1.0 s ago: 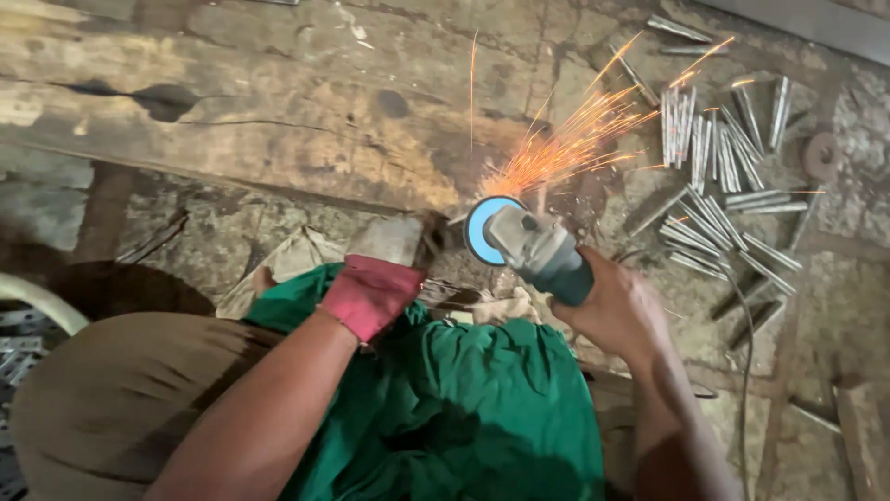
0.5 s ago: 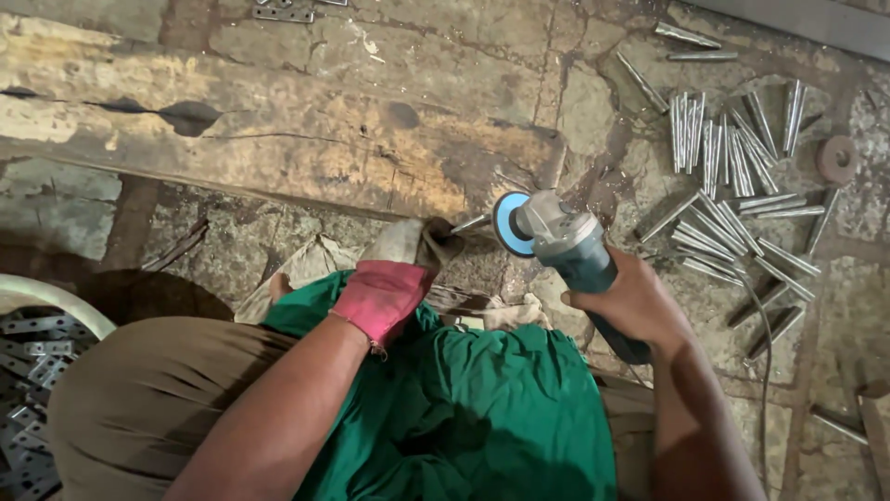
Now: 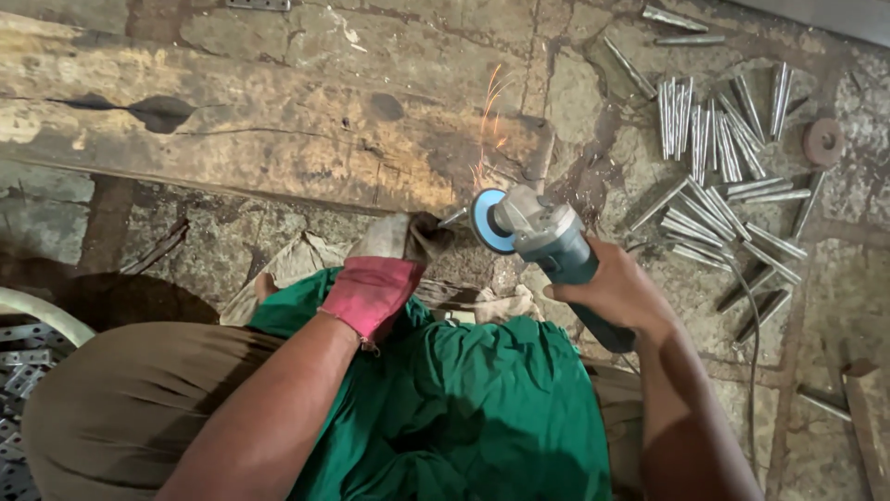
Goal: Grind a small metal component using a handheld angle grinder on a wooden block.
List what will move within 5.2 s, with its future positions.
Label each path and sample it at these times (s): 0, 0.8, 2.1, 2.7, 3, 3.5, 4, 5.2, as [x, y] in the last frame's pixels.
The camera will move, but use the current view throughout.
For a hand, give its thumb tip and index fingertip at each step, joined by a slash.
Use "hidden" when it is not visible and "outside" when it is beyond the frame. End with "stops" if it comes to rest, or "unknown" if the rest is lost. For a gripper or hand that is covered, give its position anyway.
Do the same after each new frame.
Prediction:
teal angle grinder with blue disc: [556, 248] [575, 241] [556, 263] [564, 258] [550, 258] [545, 256] [571, 258] [559, 259]
small metal hinge plate: [452, 218] [436, 205] [453, 232] stops
left hand: [434, 232]/[439, 236] [413, 249]/[408, 257] [424, 259]/[422, 261] [421, 259]/[421, 260] [417, 261]/[420, 253] [416, 263]/[417, 255] [417, 258]/[414, 258] [422, 255]/[419, 258]
right hand: [550, 294]/[565, 262] [567, 287]/[590, 252] [558, 308]/[574, 274] [559, 303]/[575, 274] [562, 311]/[582, 255] [556, 309]/[574, 262] [567, 308]/[583, 276] [556, 307]/[577, 269]

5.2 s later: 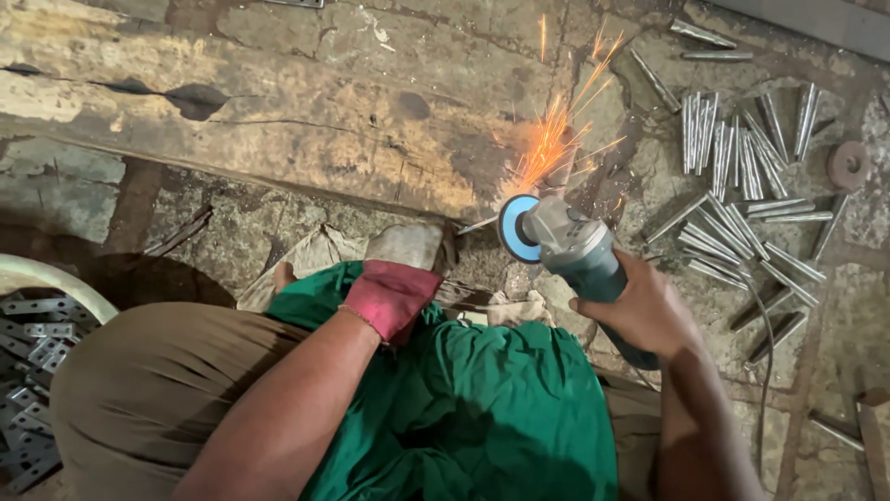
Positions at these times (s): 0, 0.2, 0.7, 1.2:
teal angle grinder with blue disc: [578, 259] [557, 260] [590, 248] [566, 251]
left hand: [444, 247]/[440, 250] [439, 255]/[440, 250] [438, 255]/[439, 253] [435, 262]/[434, 258]
right hand: [573, 306]/[595, 271] [576, 312]/[603, 256] [581, 294]/[611, 254] [570, 304]/[602, 250]

